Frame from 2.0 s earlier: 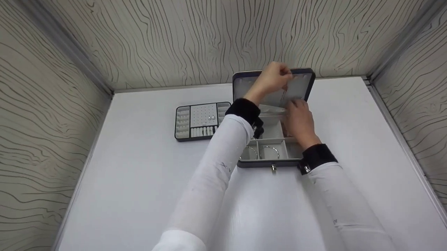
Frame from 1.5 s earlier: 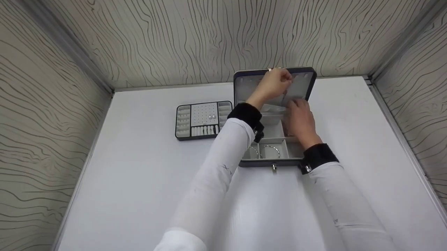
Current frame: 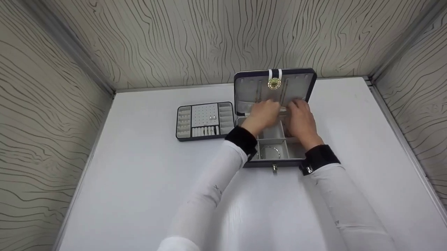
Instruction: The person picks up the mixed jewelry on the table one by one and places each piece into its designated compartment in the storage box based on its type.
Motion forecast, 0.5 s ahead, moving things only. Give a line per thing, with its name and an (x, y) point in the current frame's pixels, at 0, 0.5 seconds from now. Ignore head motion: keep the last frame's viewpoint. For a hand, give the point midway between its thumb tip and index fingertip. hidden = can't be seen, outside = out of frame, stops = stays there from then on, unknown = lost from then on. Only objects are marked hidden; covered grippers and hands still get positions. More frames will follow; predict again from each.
left hand: (281, 120) (263, 114)

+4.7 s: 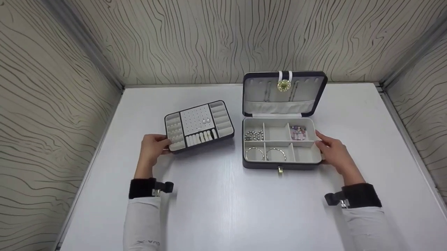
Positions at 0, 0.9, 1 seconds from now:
jewelry insert tray: (199, 125) (220, 121) (220, 120)
left hand: (176, 145) (190, 141) (191, 140)
right hand: (321, 141) (320, 138) (312, 132)

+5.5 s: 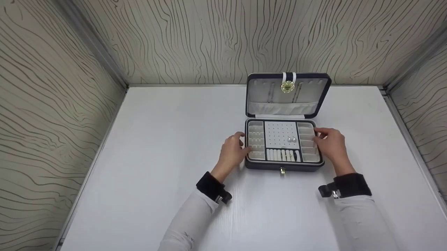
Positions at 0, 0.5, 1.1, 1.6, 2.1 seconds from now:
right hand: (320, 139) (320, 138) (320, 139) (328, 114) (329, 94)

